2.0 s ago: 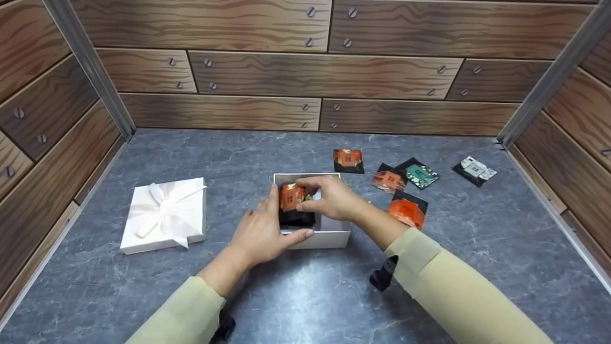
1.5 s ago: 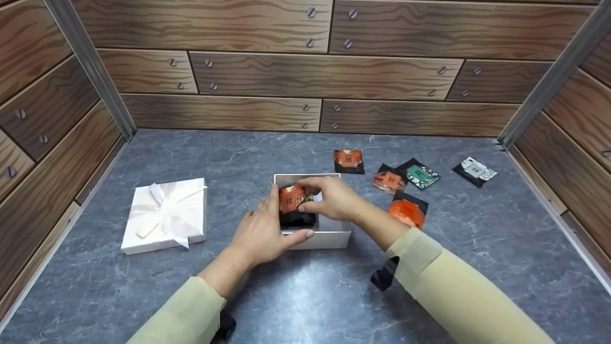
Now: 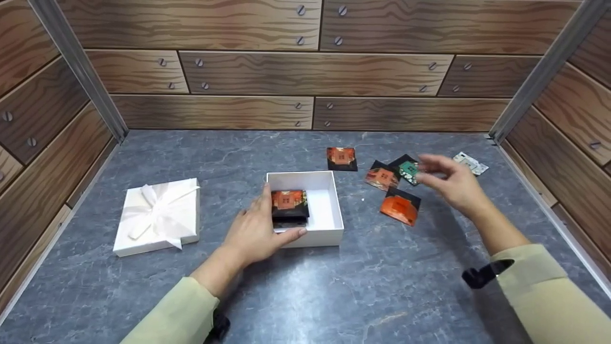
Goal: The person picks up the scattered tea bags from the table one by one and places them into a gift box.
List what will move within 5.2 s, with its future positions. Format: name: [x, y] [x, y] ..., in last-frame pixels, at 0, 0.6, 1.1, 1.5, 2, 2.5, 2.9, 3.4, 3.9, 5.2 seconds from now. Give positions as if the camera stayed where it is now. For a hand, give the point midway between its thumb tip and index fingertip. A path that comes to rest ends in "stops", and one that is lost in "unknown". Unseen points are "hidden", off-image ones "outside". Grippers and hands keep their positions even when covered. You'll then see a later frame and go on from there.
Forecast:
bright orange and black tea bag: [400, 206] [400, 206] [400, 206] [400, 204] [402, 205] [403, 204] [405, 203] [413, 198] [414, 203] [310, 186]
right hand: [421, 172] [420, 203] [415, 208] [416, 206] [416, 206] [415, 208] [418, 207] [428, 200] [429, 200] [326, 191]

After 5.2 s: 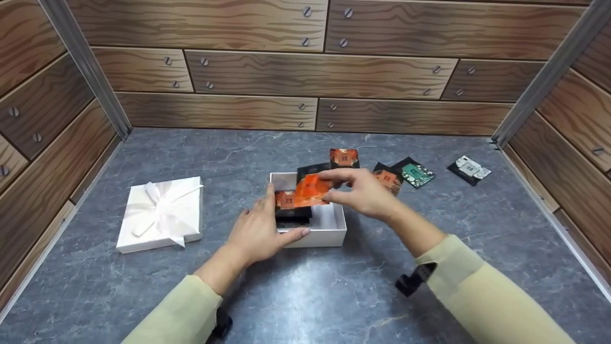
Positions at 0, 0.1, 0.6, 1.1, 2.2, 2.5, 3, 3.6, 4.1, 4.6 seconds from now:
bright orange and black tea bag: [313, 186] [305, 187] [291, 195] [289, 198] stops
right hand: [329, 192] [322, 193] [306, 199] [303, 201] [346, 167] [385, 157] [430, 168] [427, 173] [422, 177] [424, 181]

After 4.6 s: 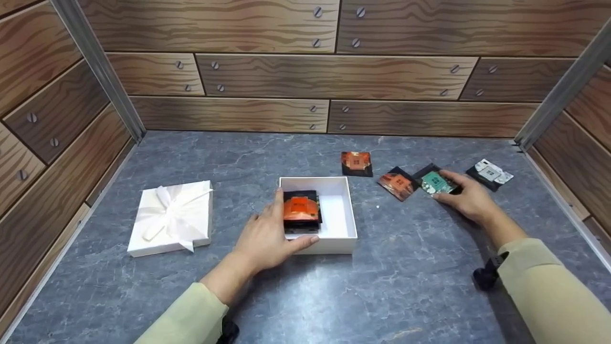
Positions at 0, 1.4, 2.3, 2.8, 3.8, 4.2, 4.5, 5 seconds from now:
green and black tea bag: [434, 181] [441, 216] [368, 186] [322, 194] [302, 199] [300, 200] [299, 201] [299, 205]
right hand: [441, 186] [455, 212] [388, 193] [340, 200] [319, 204] [315, 206] [313, 208] [319, 208]

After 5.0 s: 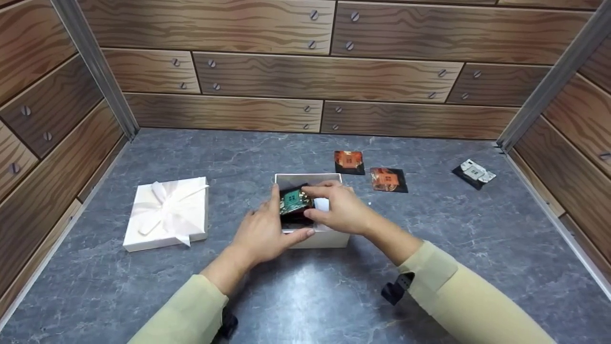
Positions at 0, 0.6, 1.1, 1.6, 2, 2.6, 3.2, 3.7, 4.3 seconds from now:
white and black tea bag: [474, 174] [474, 174] [474, 174] [474, 174] [469, 171] [459, 186] [462, 186] [461, 190] [444, 180]
right hand: [313, 203] [393, 164] [475, 167] [483, 178] [478, 178] [471, 189] [470, 189] [471, 194] [457, 184]

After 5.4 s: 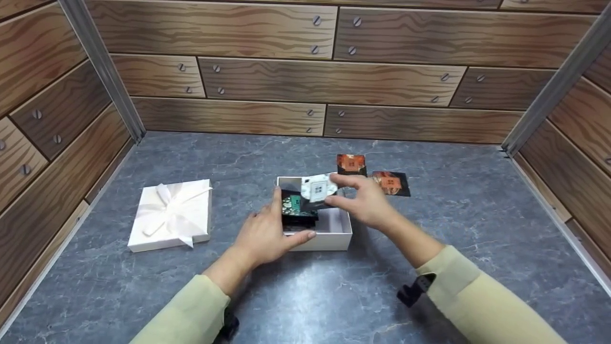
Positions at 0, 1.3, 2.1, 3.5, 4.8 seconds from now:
white and black tea bag: [318, 191] [297, 199] stops
pale orange patterned tea bag: [391, 183] [391, 183] hidden [390, 183] [400, 198]
right hand: [336, 192] [312, 200] [360, 173] [402, 181] [410, 196]

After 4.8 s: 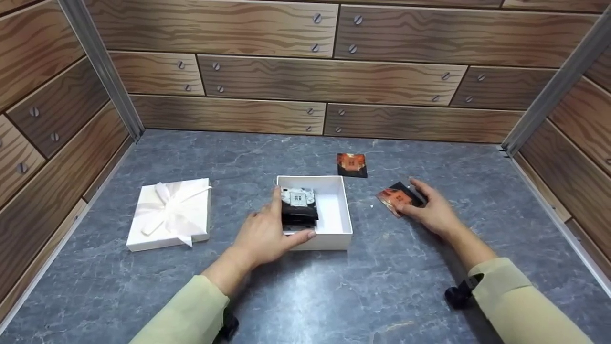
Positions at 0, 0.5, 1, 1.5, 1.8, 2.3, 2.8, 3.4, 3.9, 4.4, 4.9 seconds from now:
pale orange patterned tea bag: [400, 198] [399, 198] [400, 198] [400, 195] [400, 196] [407, 194] [404, 187] [390, 173] [341, 181] [308, 191] [301, 194]
right hand: [410, 195] [410, 199] [409, 199] [409, 199] [409, 201] [414, 198] [417, 189] [409, 173] [362, 176] [327, 184] [318, 188]

